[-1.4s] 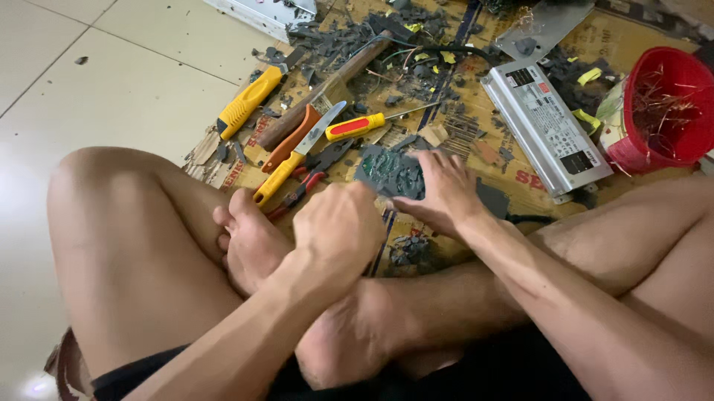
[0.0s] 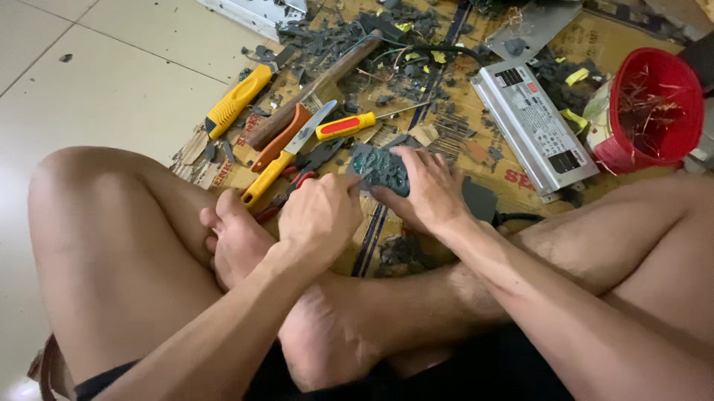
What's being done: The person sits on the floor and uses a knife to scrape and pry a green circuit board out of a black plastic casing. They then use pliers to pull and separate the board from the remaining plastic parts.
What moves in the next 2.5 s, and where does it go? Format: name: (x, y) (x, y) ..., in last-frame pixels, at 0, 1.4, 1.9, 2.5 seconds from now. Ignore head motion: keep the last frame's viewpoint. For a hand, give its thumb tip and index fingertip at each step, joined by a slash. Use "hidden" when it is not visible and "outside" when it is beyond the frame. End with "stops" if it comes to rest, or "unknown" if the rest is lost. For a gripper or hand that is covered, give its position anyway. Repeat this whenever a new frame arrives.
green circuit board in dark casing: (417, 180) (426, 158) (440, 146) (431, 158)
thin metal prying tool: hidden (346, 176) (369, 158) hidden
left hand: (348, 190)/(362, 193) (357, 175)/(362, 170) (369, 162)/(381, 156) (427, 125)/(421, 136)
right hand: (367, 188)/(392, 150) (385, 155)/(426, 126) (414, 172)/(460, 157) (441, 152)/(452, 144)

